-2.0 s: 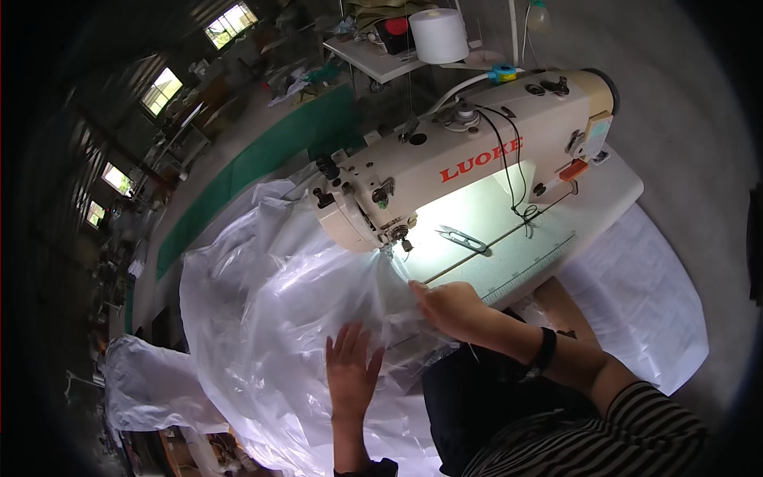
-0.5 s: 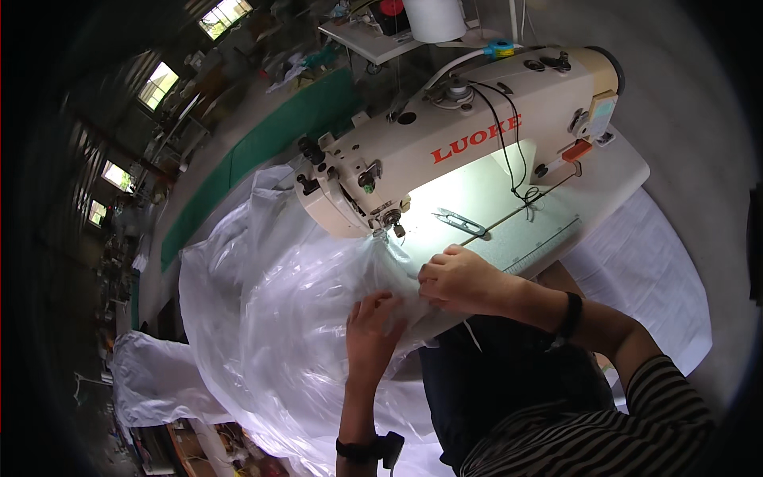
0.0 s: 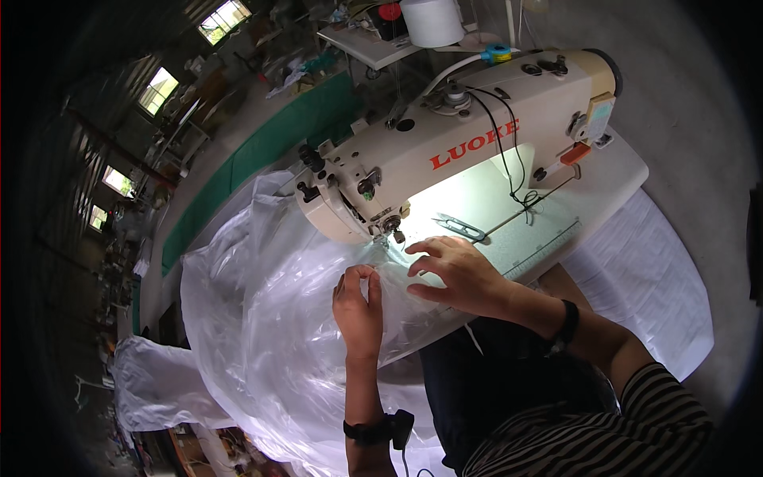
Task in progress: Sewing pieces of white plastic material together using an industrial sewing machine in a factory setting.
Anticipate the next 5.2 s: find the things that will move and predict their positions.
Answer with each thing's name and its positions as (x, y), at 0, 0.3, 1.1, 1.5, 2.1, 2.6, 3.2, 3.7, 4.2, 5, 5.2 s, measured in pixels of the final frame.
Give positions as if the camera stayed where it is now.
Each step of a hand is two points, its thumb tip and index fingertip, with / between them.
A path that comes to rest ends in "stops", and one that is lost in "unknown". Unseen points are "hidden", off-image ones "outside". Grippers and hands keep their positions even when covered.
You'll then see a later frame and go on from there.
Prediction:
white plastic sack with clear liner: (296, 316) (301, 312) (302, 314) (299, 315) (302, 316) (302, 316) (301, 315) (301, 314) (295, 314) (265, 315) (262, 313)
left hand: (374, 278)/(369, 277) (388, 285)/(385, 284) (411, 311)/(415, 306) (424, 325)/(429, 310) (422, 326)/(429, 307) (421, 328)/(429, 308) (420, 326)/(425, 309) (421, 327)/(425, 314) (411, 331)/(416, 314) (362, 263)/(357, 250) (352, 261)/(346, 248)
right hand: (419, 293)/(415, 276) (405, 289)/(408, 270) (441, 296)/(443, 289) (442, 301)/(442, 298) (441, 307)/(443, 299) (441, 305)/(446, 302) (440, 308)/(443, 298) (440, 302)/(444, 298) (442, 310)/(443, 309) (460, 228)/(463, 221) (459, 234)/(464, 228)

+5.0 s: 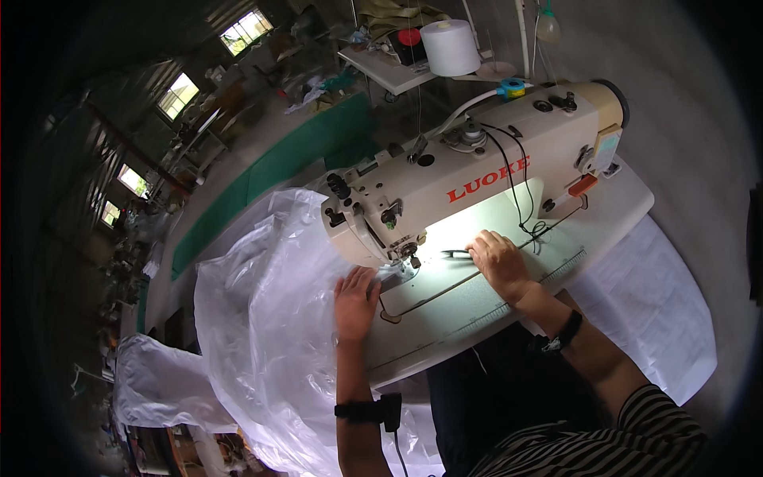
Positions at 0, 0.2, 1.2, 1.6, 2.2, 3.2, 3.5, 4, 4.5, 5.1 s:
white plastic sack with clear liner: (280, 328) (278, 325) (297, 348) (290, 385) (322, 360) (328, 354) (346, 338) (166, 342) (315, 372) (340, 367)
metal thread snips: (465, 254) (466, 262) (429, 280) (462, 276) stops
left hand: (377, 285)/(373, 271) (367, 282)/(362, 269) (367, 389)/(371, 373) (316, 435)/(295, 417) (400, 456)/(368, 450) (366, 463)/(358, 459) (402, 431)/(390, 429) outside (485, 454)/(485, 447) (391, 416)/(387, 402)
right hand: (471, 255)/(474, 248) (470, 261)/(476, 255) (428, 296)/(418, 286) (252, 358)/(252, 317) (78, 89)/(92, 78) (214, 40)/(219, 37) (213, 41)/(217, 41) (154, 55)/(159, 50) (461, 385)/(475, 381) (470, 379)/(467, 366)

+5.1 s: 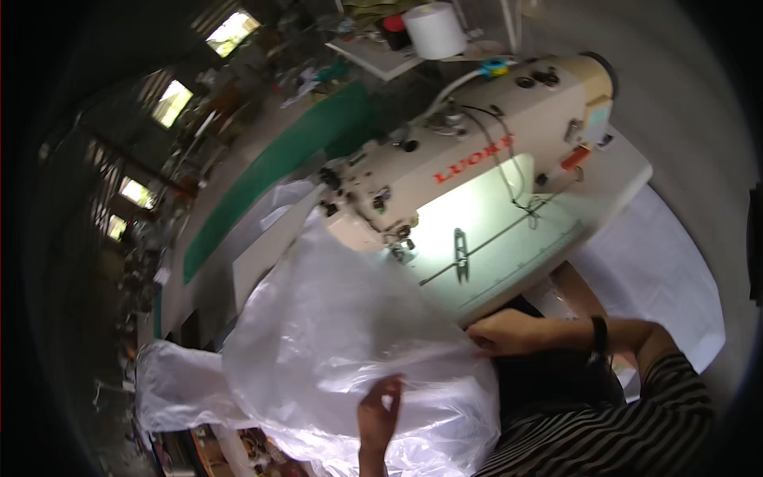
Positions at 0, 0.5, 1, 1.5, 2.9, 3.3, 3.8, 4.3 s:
white plastic sack with clear liner: (352, 352) (371, 338) stops
left hand: (401, 396)/(397, 381) (626, 384)/(621, 396) (588, 338)/(592, 339) (513, 420)/(520, 409) (628, 463)/(631, 462) (627, 456)/(642, 450) (619, 461)/(636, 457) (621, 462)/(632, 458)
right hand: (475, 355)/(472, 343) (355, 145)/(361, 148) (602, 385)/(596, 404) (734, 233)/(729, 259) (741, 185)/(730, 199) unknown

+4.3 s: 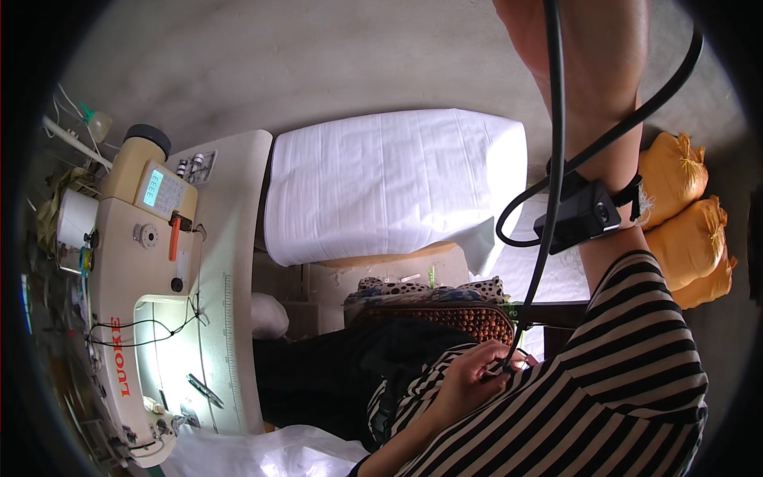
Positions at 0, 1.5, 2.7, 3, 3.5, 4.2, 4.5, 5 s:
white plastic sack with clear liner: (274, 456) (274, 456) (274, 456) (274, 456) outside (257, 476) stops
white woven plastic sheet: (387, 185) (387, 185) (387, 185) (387, 185) (387, 185) (387, 185) (387, 185) (374, 176)
left hand: (510, 369)/(517, 357) (510, 387)/(512, 353) (365, 367)/(356, 348) (367, 380)/(352, 360) (204, 465)/(186, 464) (138, 467)/(135, 460) outside (279, 419)/(269, 414)

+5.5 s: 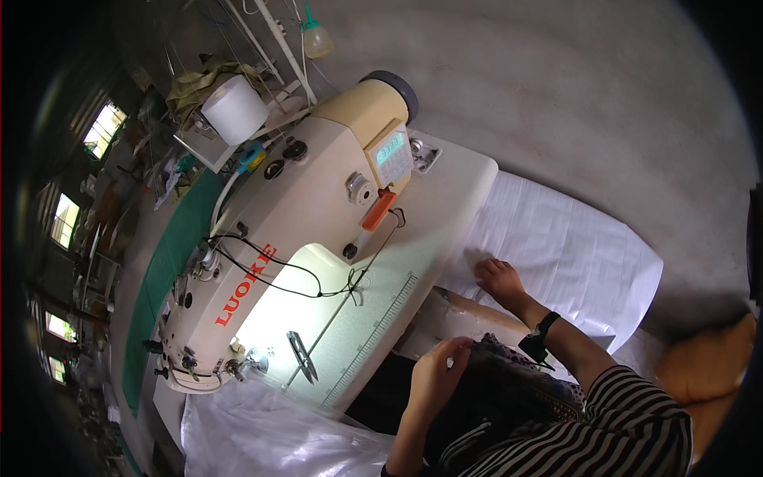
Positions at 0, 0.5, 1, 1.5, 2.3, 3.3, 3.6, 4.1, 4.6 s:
white woven plastic sheet: (560, 256) (557, 258) (559, 263) (567, 256) (559, 271) (542, 273) (494, 272) (309, 386) outside
left hand: (463, 355)/(464, 348) (451, 309)/(438, 299) (459, 301)/(453, 311) (438, 310)/(432, 311) (450, 332)/(461, 330) (505, 358)/(501, 343) (422, 302)/(409, 270) (102, 330)/(88, 268) unknown
right hand: (479, 282)/(480, 273) (502, 253)/(502, 253) (471, 313)/(470, 298) (504, 281)/(498, 282) (665, 231)/(677, 220) (586, 259)/(577, 248) (605, 242)/(609, 226) (663, 175)/(666, 145) (333, 449)/(328, 436)

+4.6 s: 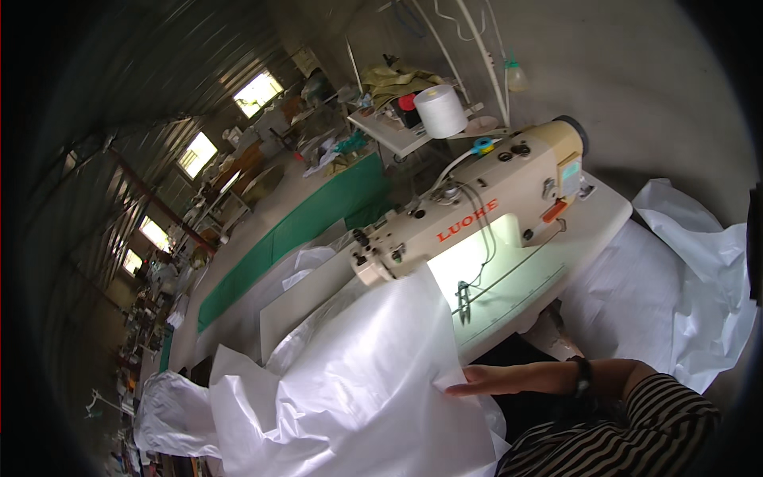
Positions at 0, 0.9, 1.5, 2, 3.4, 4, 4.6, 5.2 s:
white plastic sack with clear liner: (304, 334) (304, 334) (297, 333) (303, 331) (331, 343) (373, 304) stops
white woven plastic sheet: (370, 394) (361, 394) (375, 373) (376, 368) (415, 387) (395, 370) stops
black knotted cord: (484, 244) (484, 244) (484, 244) (484, 244) (486, 242) (526, 223) (510, 246) (505, 244)
left hand: (229, 434)/(214, 418) (367, 319)/(368, 315) (348, 296)/(346, 296) (350, 300)/(347, 299) (368, 325)/(365, 324) (387, 322)/(386, 312) (496, 326)/(500, 321) (491, 331)/(499, 325)
right hand: (454, 383)/(443, 381) (410, 409)/(426, 408) (450, 400)/(442, 394) (448, 405)/(456, 404) (480, 291)/(484, 280) (531, 277)/(528, 286) (505, 318)/(505, 301) (513, 299)/(516, 296)

